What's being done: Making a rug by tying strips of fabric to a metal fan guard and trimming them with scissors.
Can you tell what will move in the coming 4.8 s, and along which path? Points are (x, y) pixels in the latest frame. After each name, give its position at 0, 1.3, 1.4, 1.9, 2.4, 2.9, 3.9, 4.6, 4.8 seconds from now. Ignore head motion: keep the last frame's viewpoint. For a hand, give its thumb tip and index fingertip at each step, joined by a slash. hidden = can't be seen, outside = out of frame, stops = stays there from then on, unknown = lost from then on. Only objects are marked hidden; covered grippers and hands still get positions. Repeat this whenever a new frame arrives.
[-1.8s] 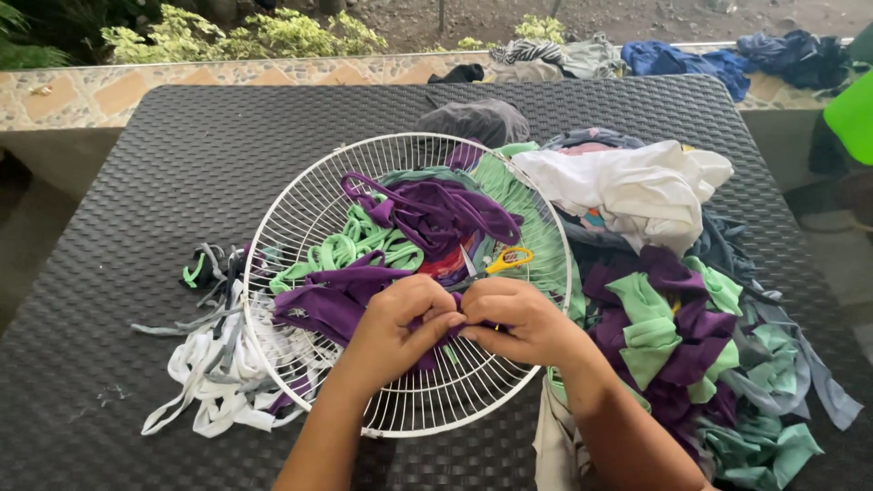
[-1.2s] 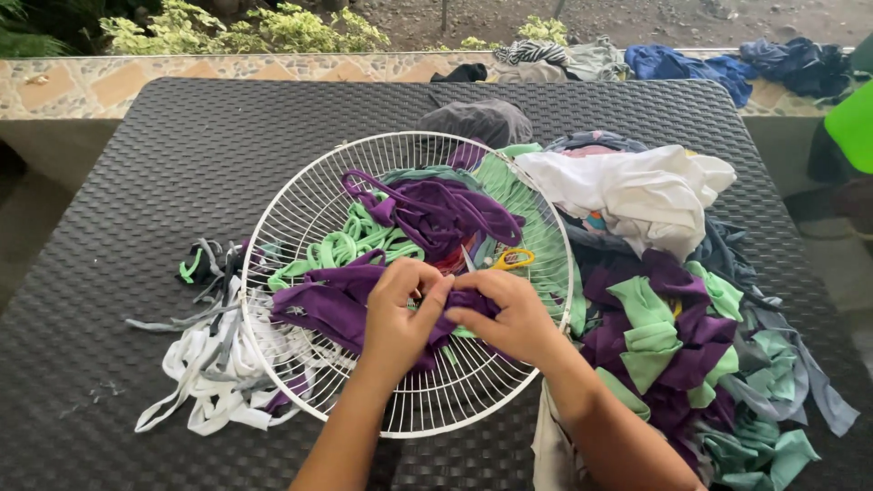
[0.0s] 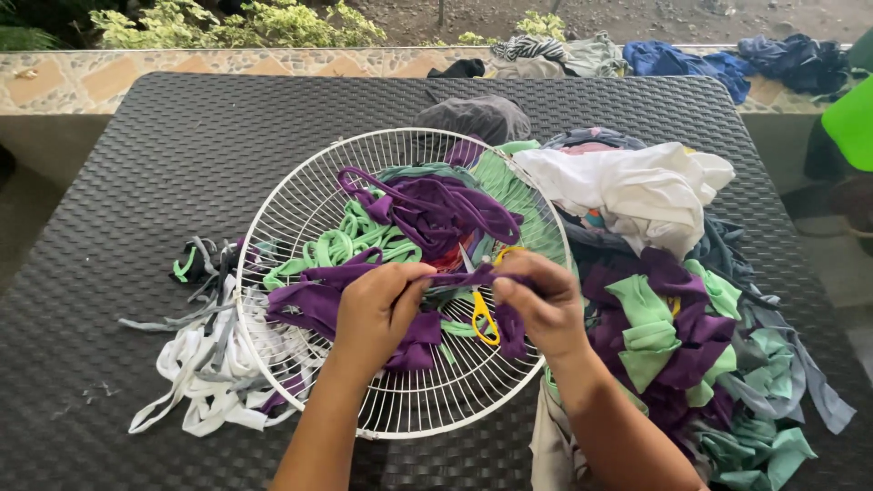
purple fabric strip: (461, 278) (453, 294) (458, 294) (458, 298) (477, 305) (462, 287) (459, 290) (455, 282) (453, 286)
left hand: (427, 281)/(428, 271) (436, 292)/(439, 291) (441, 293)/(441, 292) (453, 294)/(444, 302) (466, 291)/(458, 300) (449, 286)/(444, 276) (464, 307)/(450, 295) (449, 302)/(447, 298) (448, 301)/(447, 298)
right hand: (506, 281)/(503, 279) (472, 323)/(481, 329) (476, 327)/(489, 328) (461, 317)/(469, 305) (472, 321)/(484, 301) (462, 296)/(475, 288) (467, 303)/(478, 299) (471, 294)/(474, 280) (468, 301)/(469, 285)

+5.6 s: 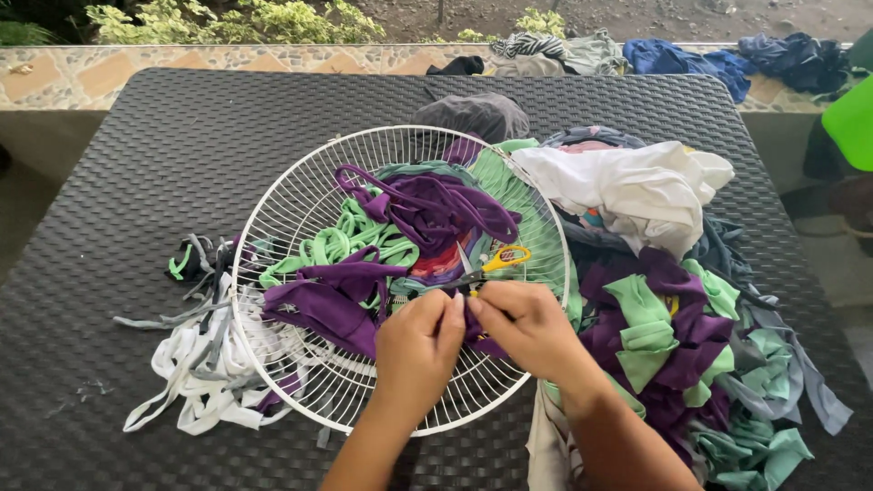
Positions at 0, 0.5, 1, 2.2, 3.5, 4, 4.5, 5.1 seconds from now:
purple fabric strip: (468, 316) (473, 329) (460, 319) (466, 312) (465, 325) (461, 353) (433, 332) (460, 326)
left hand: (459, 299)/(443, 322) (449, 300)/(466, 319) (438, 300)/(446, 319) (454, 325)/(456, 349) (459, 334)/(451, 322) (454, 316)/(446, 343) (375, 291)/(396, 301) (447, 300)/(444, 318)
right hand: (478, 302)/(498, 308) (500, 310)/(486, 313) (480, 320)/(499, 325) (495, 290)/(489, 292) (469, 315)/(481, 308) (456, 326)/(472, 336) (547, 302)/(541, 319) (466, 301)/(476, 301)

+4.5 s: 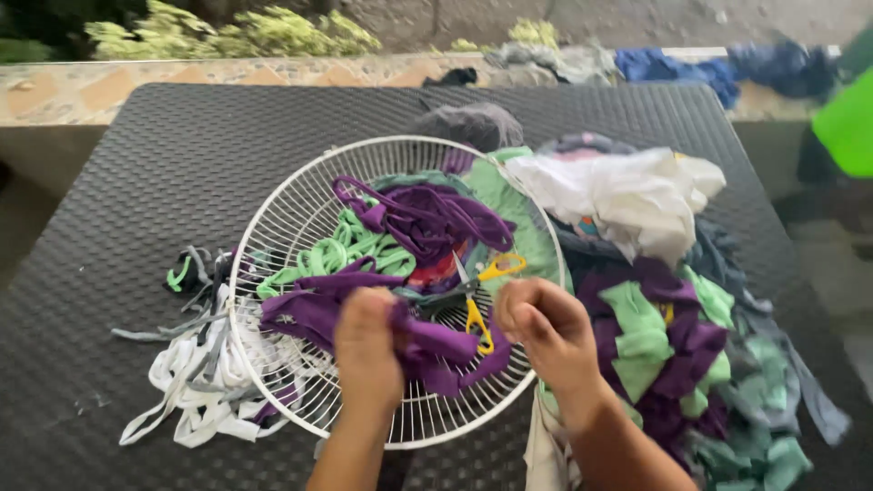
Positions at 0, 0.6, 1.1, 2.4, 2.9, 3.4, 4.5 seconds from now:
purple fabric strip: (430, 338) (455, 332) (456, 327) (446, 316) (449, 332) (450, 323) (459, 311)
left hand: (372, 298)/(393, 308) (443, 306)/(440, 324) (446, 299)/(431, 327) (449, 321)/(431, 338) (444, 348)/(441, 359) (442, 333)/(433, 324) (465, 328)/(454, 326)
right hand: (539, 307)/(534, 324) (461, 307)/(471, 307) (459, 308)/(467, 296) (454, 320)/(457, 308) (467, 320)/(470, 313) (458, 331)/(456, 309) (477, 307)/(480, 307)

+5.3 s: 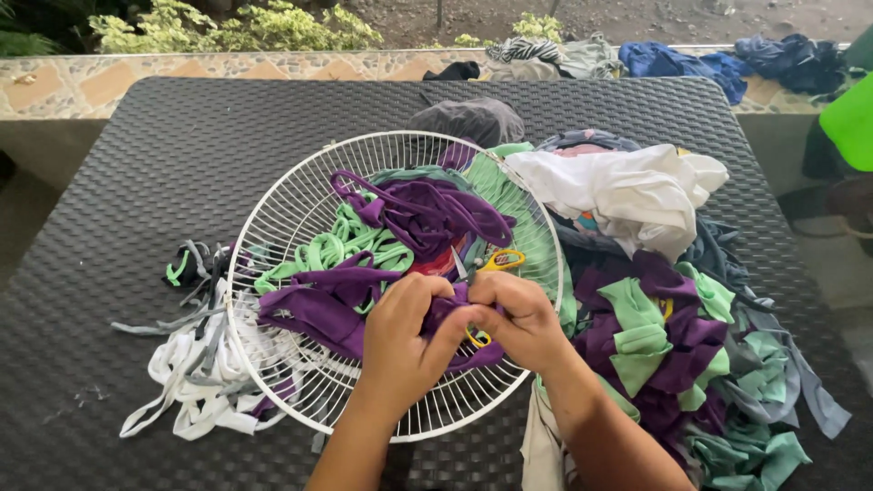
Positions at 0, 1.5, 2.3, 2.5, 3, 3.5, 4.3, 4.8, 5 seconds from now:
purple fabric strip: (447, 308) (454, 333) (470, 312) (448, 281) (406, 245) (346, 294) (400, 226) (336, 258) (409, 258)
left hand: (472, 309)/(448, 297) (450, 306)/(443, 300) (459, 360)/(453, 349) (390, 289)/(394, 290) (238, 225)/(260, 240) (173, 199)/(208, 230) (261, 191)/(285, 194) (290, 193)/(311, 214) (365, 191)/(385, 200)
right hand: (469, 312)/(484, 313) (472, 302)/(475, 307) (522, 241)/(541, 243) (493, 317)/(504, 303) (520, 247)/(514, 239) (465, 364)/(455, 344) (527, 266)/(519, 261) (456, 286)/(461, 261) (415, 330)/(420, 268)

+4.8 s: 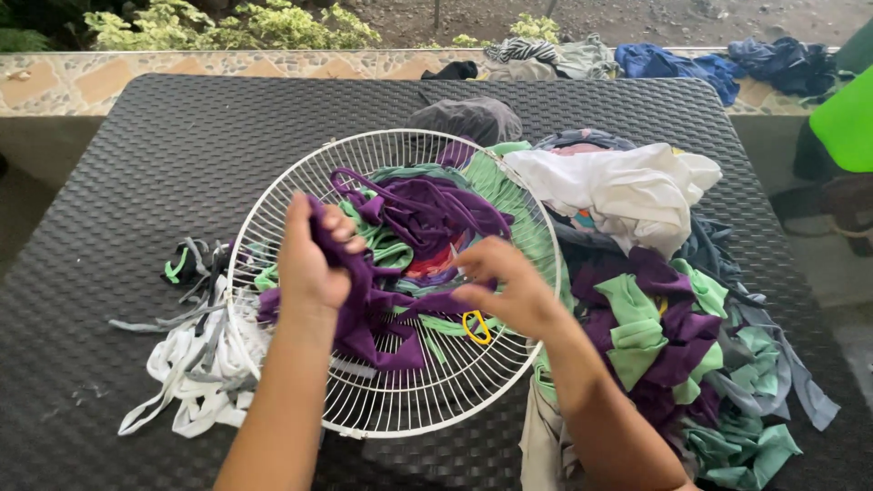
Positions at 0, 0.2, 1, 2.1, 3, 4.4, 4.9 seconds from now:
purple fabric strip: (341, 259) (415, 258) (437, 307) (442, 315) (442, 315) (442, 272) (465, 218)
yellow-handled scissors: (475, 321) (475, 321) (468, 290) (509, 332) (528, 448) (491, 271) (491, 271)
left hand: (296, 195)/(317, 215) (372, 193)/(390, 201) (423, 313)/(419, 308) (499, 356)/(501, 360) (496, 404)/(494, 383) (415, 244)/(429, 222) (411, 244)/(422, 221)
right hand: (459, 288)/(464, 264) (418, 331)/(424, 269) (509, 289)/(495, 261) (500, 315)/(484, 296) (508, 300)/(493, 286) (440, 349)/(428, 286) (511, 251)/(530, 234)

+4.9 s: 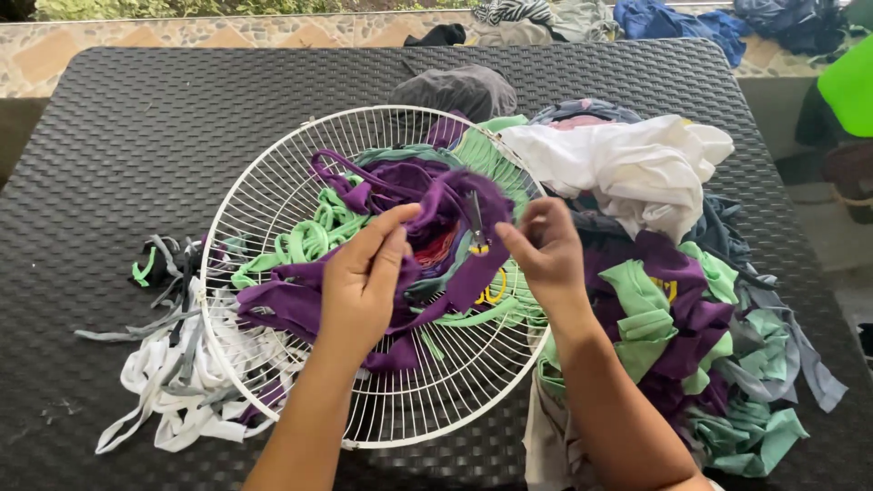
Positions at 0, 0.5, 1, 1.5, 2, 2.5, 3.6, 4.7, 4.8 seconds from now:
purple fabric strip: (457, 205) (342, 248) (337, 326) (472, 273) (359, 229) (342, 338) (338, 239) (308, 304) (303, 315)
left hand: (401, 237)/(412, 210) (184, 191)/(181, 159) (173, 187)/(201, 206) (490, 300)/(480, 255) (215, 168)/(218, 190) (192, 197)/(237, 216) (181, 224)/(169, 244) (110, 159)/(144, 170) (72, 154)/(109, 166)
right hand: (506, 236)/(524, 218) (466, 289)/(454, 271) (423, 433)/(451, 442) (509, 292)/(508, 269) (490, 272)/(486, 259) (423, 477)/(467, 450) (474, 222)/(467, 214) (451, 450)/(479, 413) (467, 477)/(497, 434)

